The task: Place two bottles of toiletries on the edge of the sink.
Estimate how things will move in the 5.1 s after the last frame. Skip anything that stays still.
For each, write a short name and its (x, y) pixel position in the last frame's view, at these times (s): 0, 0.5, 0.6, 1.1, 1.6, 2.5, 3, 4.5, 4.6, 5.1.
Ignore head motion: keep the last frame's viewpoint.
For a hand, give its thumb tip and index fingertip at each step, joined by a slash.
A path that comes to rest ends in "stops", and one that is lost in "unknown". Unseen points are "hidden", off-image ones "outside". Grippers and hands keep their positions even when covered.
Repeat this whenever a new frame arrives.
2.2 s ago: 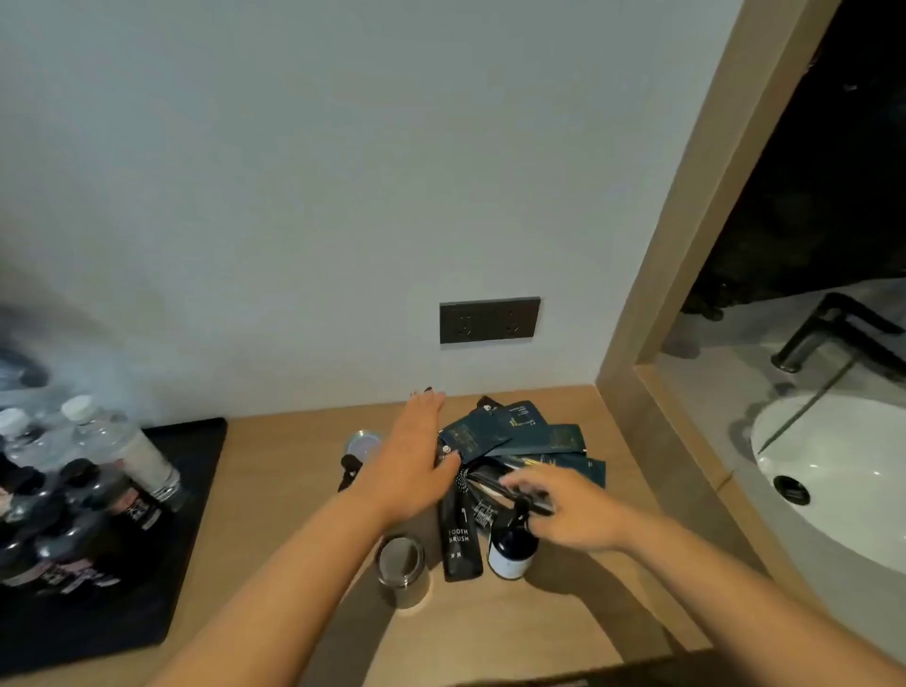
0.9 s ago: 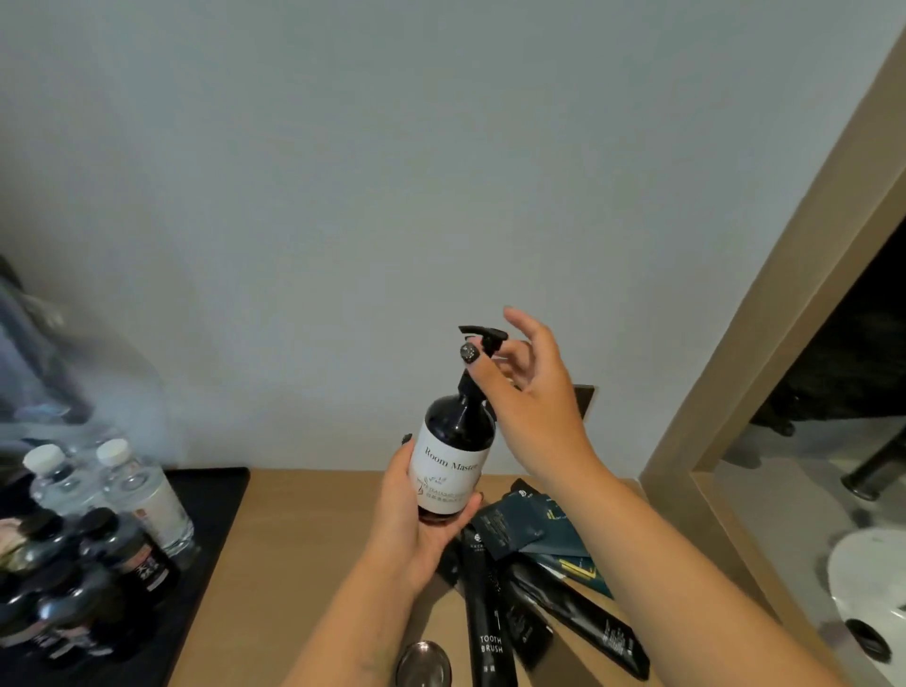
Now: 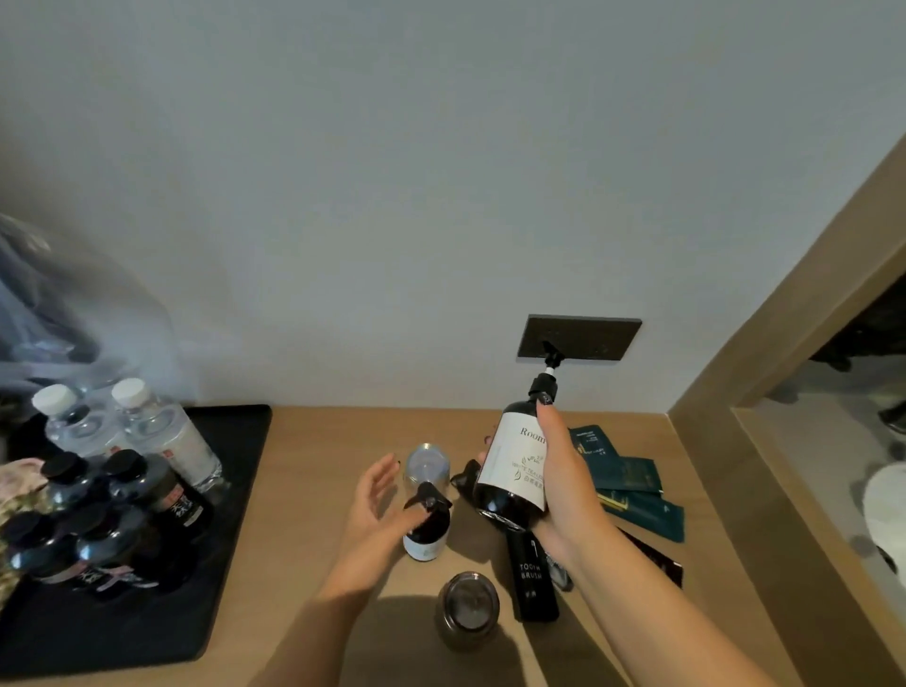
dark pump bottle with white Room Master label: (517, 460) (533, 482) (535, 487) (580, 519) outside hidden outside outside outside outside
brown hand soap pump bottle with white label: (426, 530) (424, 513) (420, 505) (469, 450) (713, 596) outside outside outside outside (886, 422)
left hand: (432, 507)/(404, 458) (449, 551)/(435, 502) (444, 540)/(432, 496) (459, 448)/(465, 422) (723, 534)/(746, 546) outside outside outside outside outside/(870, 401)
right hand: (529, 402)/(503, 427) (553, 427)/(518, 446) (556, 434)/(520, 450) (624, 464)/(557, 461) outside/(864, 650) unknown

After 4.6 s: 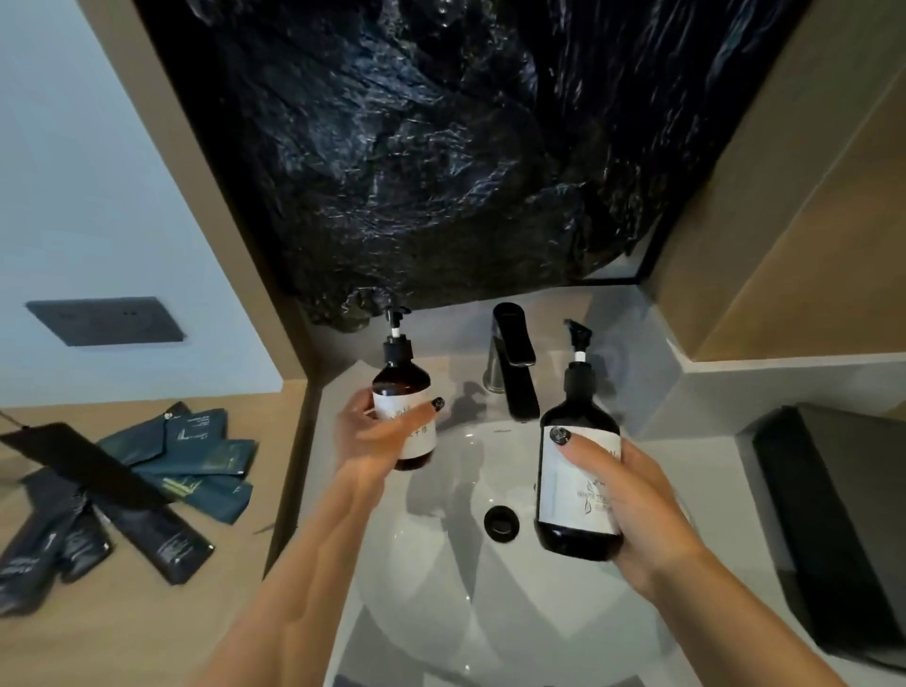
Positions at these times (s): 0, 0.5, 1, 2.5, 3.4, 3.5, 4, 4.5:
dark pump bottle with white Room Master label: (579, 475) (499, 462) (501, 478) (597, 466) (606, 396) (603, 386) (580, 365) (582, 353)
brown hand soap pump bottle with white label: (405, 414) (386, 384) (384, 372) stops
left hand: (440, 404)/(404, 386) (403, 405)/(390, 363) (397, 393)/(383, 349) (625, 412)/(652, 397) (577, 395)/(595, 389) (583, 396)/(600, 392) (591, 392)/(556, 358) (583, 380)/(549, 347)
right hand: (554, 446)/(550, 438) (477, 443)/(474, 411) (474, 459)/(477, 433) (699, 366)/(700, 348) (609, 336)/(622, 348) (604, 330)/(617, 343) (596, 309)/(601, 320) (601, 297)/(610, 304)

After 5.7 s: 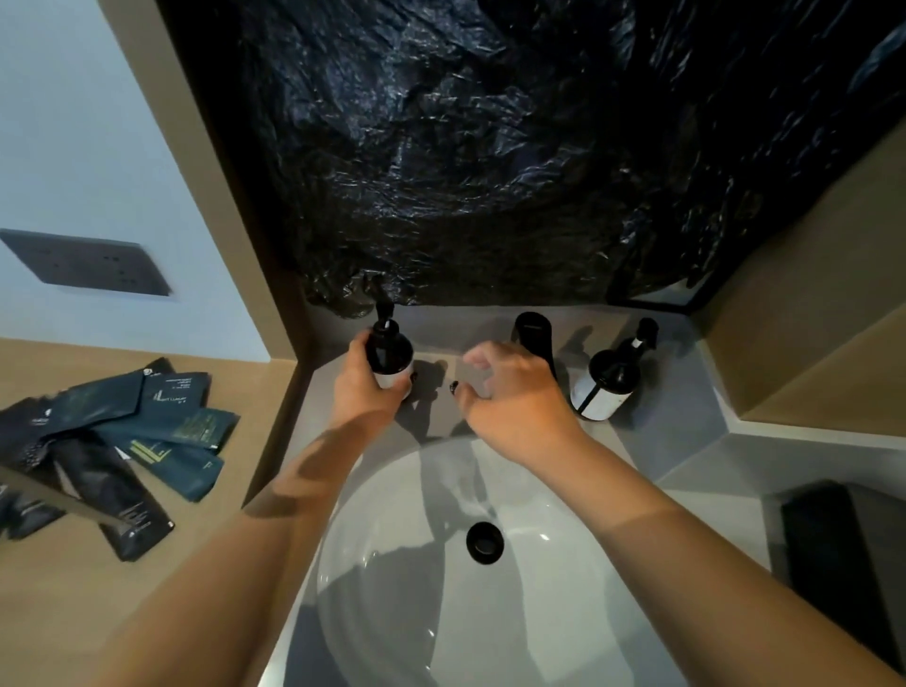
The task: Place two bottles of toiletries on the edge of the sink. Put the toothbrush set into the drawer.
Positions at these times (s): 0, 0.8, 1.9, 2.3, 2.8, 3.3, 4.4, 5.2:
black toothbrush packet: hidden outside outside outside outside (1, 455) outside outside
left hand: (410, 377)/(373, 332) (375, 555)/(300, 462) outside outside outside outside outside outside
right hand: (456, 377)/(461, 351) (459, 558)/(454, 456) outside outside outside/(12, 490) outside/(25, 461) outside (58, 483)/(95, 462)

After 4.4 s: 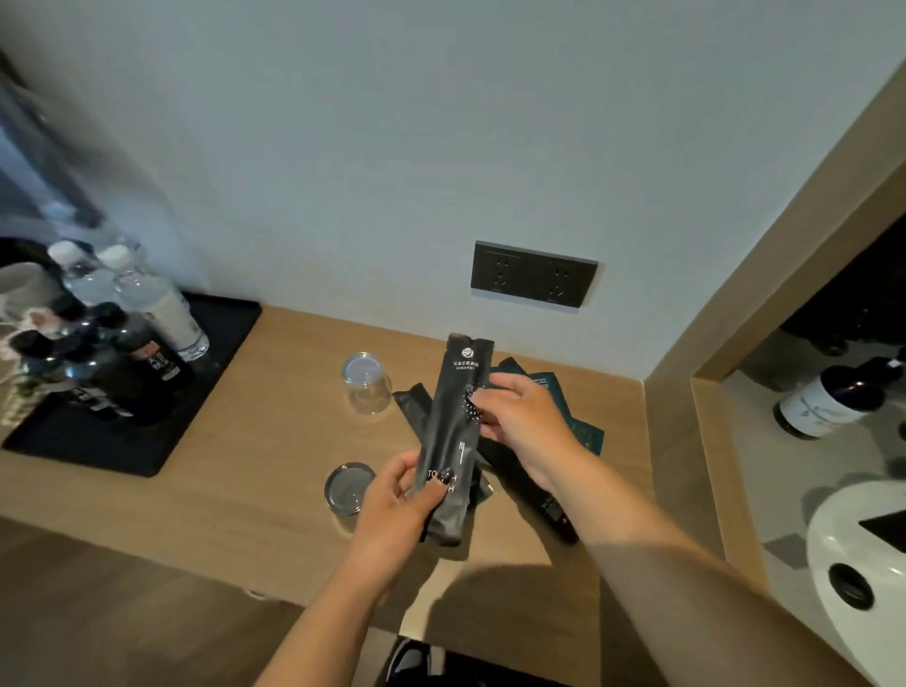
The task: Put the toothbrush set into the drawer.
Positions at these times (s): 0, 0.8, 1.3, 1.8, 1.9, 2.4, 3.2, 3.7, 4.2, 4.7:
black toothbrush packet: (454, 436) (420, 455) (424, 452) (434, 448) (445, 449) (478, 465) (511, 549) outside outside hidden
black toothbrush packet: (527, 489) (517, 475) (517, 470) (542, 440) (545, 434) (527, 465) (568, 567) outside hidden hidden
left hand: (445, 485)/(443, 464) (432, 456)/(430, 434) (441, 456)/(438, 428) (451, 440)/(436, 413) (465, 437)/(423, 380) (502, 433)/(520, 429) (569, 591)/(582, 587) outside unknown
right hand: (470, 398)/(474, 386) (534, 470)/(543, 454) (551, 516)/(540, 466) (547, 462)/(541, 447) (546, 457)/(544, 438) (542, 476)/(521, 463) (575, 680)/(592, 635) outside unknown

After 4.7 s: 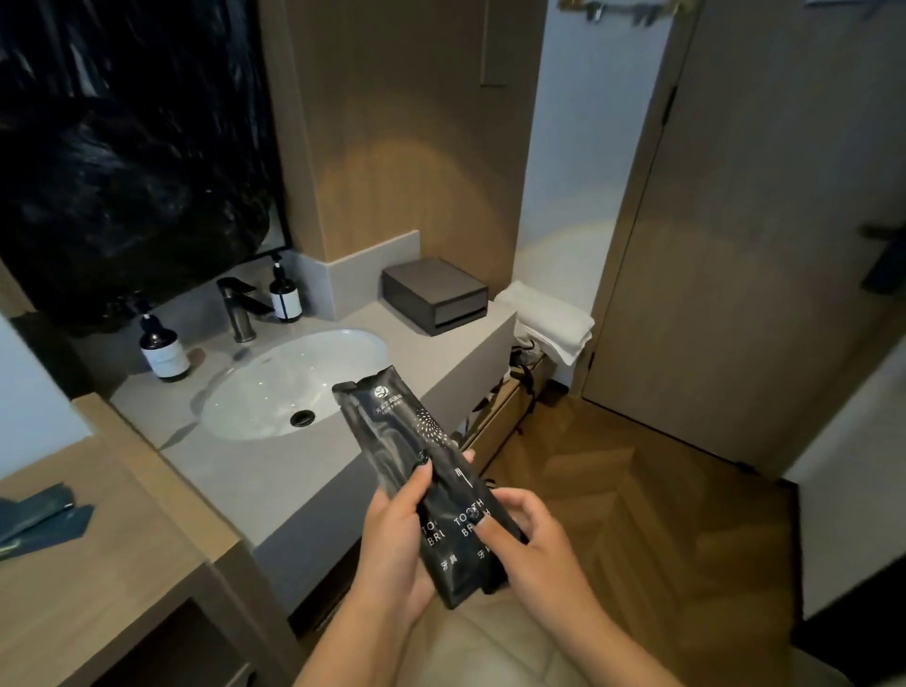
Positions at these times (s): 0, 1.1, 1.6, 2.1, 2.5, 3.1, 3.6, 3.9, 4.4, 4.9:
black toothbrush packet: (385, 475) (391, 285) (413, 287) (403, 293) (402, 297) (403, 296) (402, 298) (400, 296) (406, 307) (413, 308)
black toothbrush packet: (430, 482) (426, 309) (442, 297) (409, 294) (407, 295) (407, 295) (405, 297) (404, 295) (411, 306) (417, 307)
left hand: (433, 468)/(443, 452) (424, 303)/(404, 272) (436, 285)/(429, 284) (416, 292)/(414, 288) (417, 293)/(412, 297) (414, 295)/(414, 302) (413, 298)/(413, 306) (415, 295)/(412, 299) (419, 291)/(410, 302) (429, 293)/(419, 303)
right hand: (472, 527)/(476, 505) (476, 318)/(472, 328) (503, 277)/(501, 273) (473, 279)/(476, 270) (466, 278)/(466, 269) (458, 278)/(457, 272) (453, 272)/(447, 269) (454, 276)/(447, 272) (460, 287)/(467, 304) (456, 288)/(454, 302)

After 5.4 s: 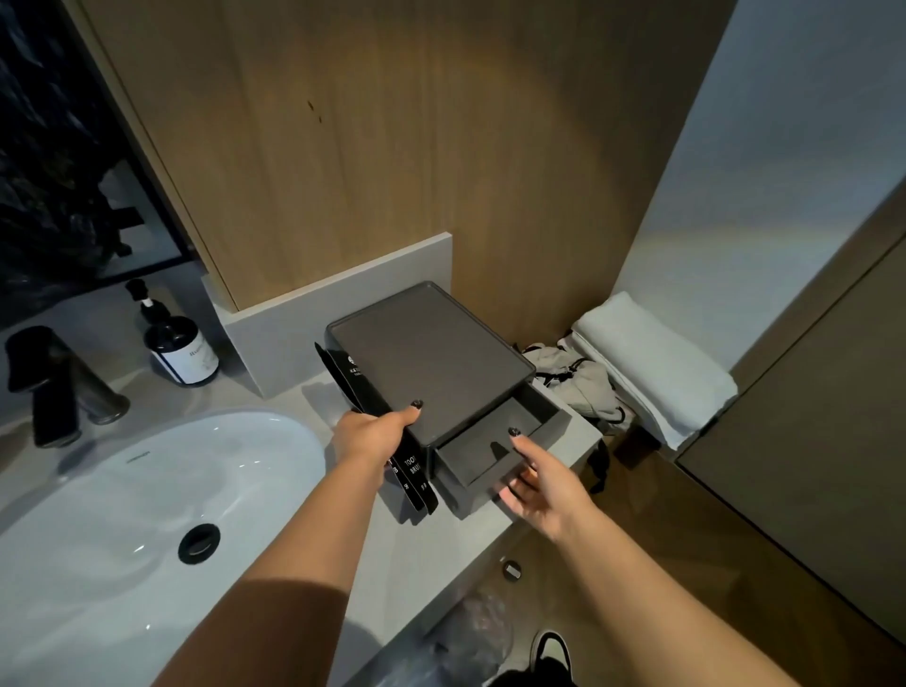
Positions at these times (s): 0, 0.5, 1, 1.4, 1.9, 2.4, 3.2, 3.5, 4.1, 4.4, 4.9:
black toothbrush packet: (372, 432) (372, 427) (374, 439) (358, 430) (502, 473) (499, 522) (386, 552) (390, 549) (434, 518) (466, 491) (538, 461)
black toothbrush packet: (384, 431) (384, 428) (385, 439) (395, 434) (584, 485) (594, 568) (528, 484) (504, 494) (495, 501) (498, 482) hidden
dark gray box drawer: (498, 449) (516, 466) (528, 481) (533, 464) stops
left hand: (421, 409)/(397, 422) (421, 411)/(398, 421) (419, 401)/(395, 426) (393, 408)/(384, 408) (578, 440)/(546, 438) (556, 502)/(549, 495) (388, 536)/(389, 511) (377, 528)/(387, 514) (417, 509)/(425, 506) (452, 485)/(463, 471) (499, 458)/(492, 443)
right hand: (506, 441)/(507, 453) (551, 488)/(553, 491) (580, 515)/(583, 519) (632, 484)/(660, 464) (633, 502)/(610, 480) (609, 559)/(588, 544) (524, 470)/(510, 464) (496, 486)/(484, 477) (484, 475)/(469, 438) (482, 466)/(473, 438) (552, 469)/(532, 459)

